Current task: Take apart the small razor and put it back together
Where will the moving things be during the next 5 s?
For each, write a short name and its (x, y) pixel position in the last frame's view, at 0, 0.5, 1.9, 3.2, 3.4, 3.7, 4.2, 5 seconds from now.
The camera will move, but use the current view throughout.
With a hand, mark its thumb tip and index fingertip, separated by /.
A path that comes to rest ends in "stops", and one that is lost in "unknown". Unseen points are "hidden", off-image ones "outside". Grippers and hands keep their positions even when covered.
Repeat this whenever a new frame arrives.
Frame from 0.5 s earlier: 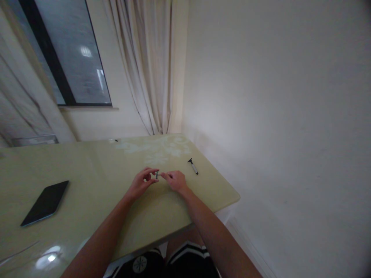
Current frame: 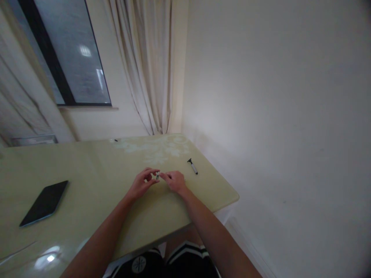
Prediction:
razor blade cartridge: (158, 176) (156, 173) (157, 173) (155, 171) (154, 172) (156, 173) (157, 175) (183, 168)
thin white brush with dark bristles: (161, 175) (161, 173) (161, 174) (161, 172) (162, 171) (162, 172) (188, 150) (202, 161)
left hand: (158, 179)/(159, 171) (157, 176)/(158, 168) (159, 177)/(159, 169) (157, 175)/(157, 167) (157, 176)/(157, 168) (160, 178)/(159, 170) (162, 179)/(159, 171) (184, 170)/(181, 166)
right hand: (158, 173)/(167, 184) (161, 171)/(167, 183) (162, 171)/(168, 183) (163, 170)/(171, 181) (163, 170)/(171, 181) (161, 172)/(168, 183) (190, 154)/(187, 152) (199, 167)/(197, 163)

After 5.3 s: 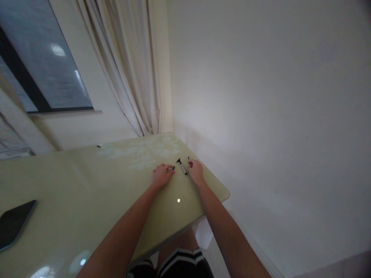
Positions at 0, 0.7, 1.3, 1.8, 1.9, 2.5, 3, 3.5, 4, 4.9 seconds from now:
black and silver razor handle: (183, 168) (183, 168) (180, 166) (180, 166) (179, 166) (156, 167) (134, 180) (134, 180) (134, 180) (152, 176)
razor blade cartridge: (173, 168) (174, 171) (140, 179) (140, 181) (141, 180) (138, 179) (122, 181) (121, 181) (119, 184) (117, 184)
razor blade cartridge: (179, 160) (179, 160) (175, 162) (174, 162) (174, 161) (151, 162) (131, 171) (131, 171) (131, 171) (153, 163)
thin white brush with dark bristles: (190, 162) (183, 163) (183, 163) (183, 163) (183, 163) (183, 163) (183, 163) (170, 168) (143, 179) (141, 174)
left hand: (173, 170)/(172, 166) (177, 173)/(176, 168) (136, 179)/(138, 179) (142, 188)/(141, 183) (143, 186)/(142, 179) (140, 182)/(141, 179) (122, 184)/(124, 180) (121, 183)/(123, 180) (120, 180)/(121, 180) (149, 185)/(146, 190)
right hand: (190, 166)/(187, 163) (184, 165)/(185, 166) (182, 167)/(185, 169) (183, 166)/(185, 168) (183, 167)/(185, 168) (158, 170)/(159, 170) (142, 174)/(145, 177) (176, 170)/(175, 169) (146, 176)/(150, 176) (150, 171)/(148, 175)

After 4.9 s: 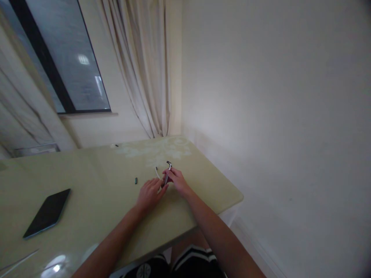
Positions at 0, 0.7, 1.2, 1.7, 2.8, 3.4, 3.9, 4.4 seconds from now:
black and silver razor handle: (167, 175) (163, 182) (193, 164) (195, 166) (170, 177) (169, 180) (168, 181) (170, 178)
razor blade cartridge: (136, 181) (136, 181) (136, 181) (136, 181) (162, 177) (159, 181) (158, 181) (158, 175)
razor blade cartridge: (169, 163) (157, 179) (180, 174) (187, 170) stops
left hand: (164, 184)/(161, 188) (158, 183)/(160, 174) (180, 179)/(180, 171) (183, 174)/(181, 166) (163, 181)/(163, 173) (159, 176)/(161, 186) (160, 179)/(161, 185) (158, 178)/(161, 171)
right hand: (166, 170)/(163, 174) (161, 178)/(164, 187) (195, 158)/(189, 165) (199, 159)/(192, 166) (163, 179)/(164, 184) (163, 184)/(164, 182) (164, 183)/(163, 179) (166, 179)/(166, 179)

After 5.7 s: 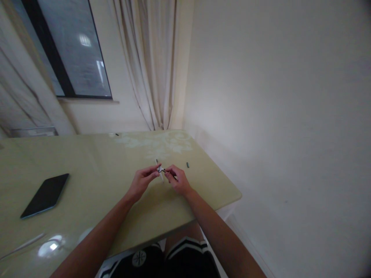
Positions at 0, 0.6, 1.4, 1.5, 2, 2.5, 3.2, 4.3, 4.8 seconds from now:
black and silver razor handle: (170, 174) (170, 172) (190, 157) (194, 158) (193, 162) (194, 167) stops
razor blade cartridge: (159, 169) (159, 169) (185, 151) (190, 152) (188, 159) stops
razor blade cartridge: (188, 164) (188, 164) (188, 164) (188, 164) (188, 164) (187, 166) (158, 168) (166, 171) (153, 164)
thin white brush with dark bristles: (158, 164) (158, 164) (158, 164) (158, 164) (163, 166) (165, 163) (167, 157) (173, 159) (161, 164)
left hand: (161, 173)/(161, 165) (161, 173)/(161, 165) (162, 172)/(157, 179) (164, 172)/(157, 180) (162, 171)/(159, 179) (187, 167)/(186, 164) (162, 171)/(156, 167) (166, 173)/(166, 166) (155, 166)/(153, 160)
right hand: (165, 174)/(165, 175) (166, 172)/(165, 173) (187, 158)/(186, 157) (191, 159)/(191, 158) (190, 159)/(191, 163) unknown

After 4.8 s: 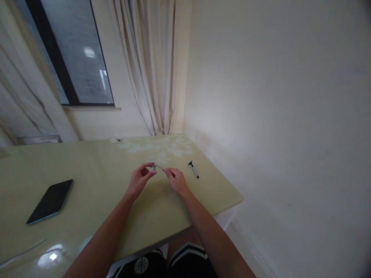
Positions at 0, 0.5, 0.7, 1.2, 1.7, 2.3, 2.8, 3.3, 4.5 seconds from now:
razor blade cartridge: (154, 168) (155, 169) (155, 169) (155, 170) (154, 168) (154, 169) (155, 169) (154, 168) (184, 170)
thin white brush with dark bristles: (162, 168) (163, 168) (162, 171) (162, 169) (164, 168) (162, 172) (163, 169) (164, 169) (202, 166)
left hand: (156, 170)/(154, 165) (156, 171)/(155, 165) (157, 172)/(156, 166) (156, 171)/(155, 166) (156, 171)/(155, 165) (156, 171)/(155, 165) (156, 171)/(155, 165) (156, 171)/(155, 165) (185, 172)/(182, 168)
right hand: (165, 170)/(162, 172) (166, 170)/(164, 171) (167, 170)/(164, 171) (166, 172)/(163, 174) (166, 171)/(164, 173) (166, 171)/(164, 173) (166, 171)/(164, 174) (166, 171)/(164, 174) (201, 168)/(201, 168)

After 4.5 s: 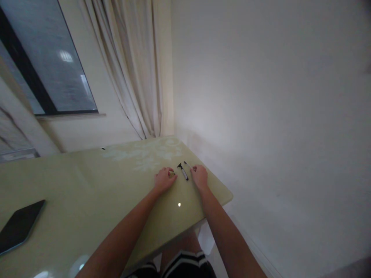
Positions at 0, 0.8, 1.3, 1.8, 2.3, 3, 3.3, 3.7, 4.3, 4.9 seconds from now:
black and silver razor handle: (184, 172) (184, 171) (184, 170) (183, 170) (142, 179) (142, 182) (142, 182) (141, 181) (149, 176) (145, 186)
razor blade cartridge: (179, 164) (180, 165) (179, 164) (179, 164) (139, 174) (139, 174) (139, 174) (138, 173) (151, 165) (137, 179)
razor blade cartridge: (174, 173) (176, 174) (177, 174) (146, 179) (129, 184) (128, 184) (128, 183) (127, 184) (127, 184) hidden
thin white brush with dark bristles: (190, 168) (186, 166) (186, 166) (186, 166) (186, 166) (173, 174) (151, 174) stops
left hand: (176, 175)/(173, 171) (173, 178)/(172, 172) (177, 178)/(178, 173) (148, 182)/(147, 180) (130, 186)/(129, 183) (129, 185)/(128, 183) (127, 185)/(127, 182) (146, 185)/(139, 193) (145, 184)/(142, 191) (137, 185)/(141, 177)
right hand: (192, 169)/(192, 168) (183, 171)/(185, 170) (184, 172)/(185, 171) (183, 172)/(184, 172) (142, 181)/(145, 180) (180, 176)/(176, 175) (154, 179)/(153, 176) (152, 181)/(152, 175) (147, 172)/(146, 176) (140, 180)/(140, 190)

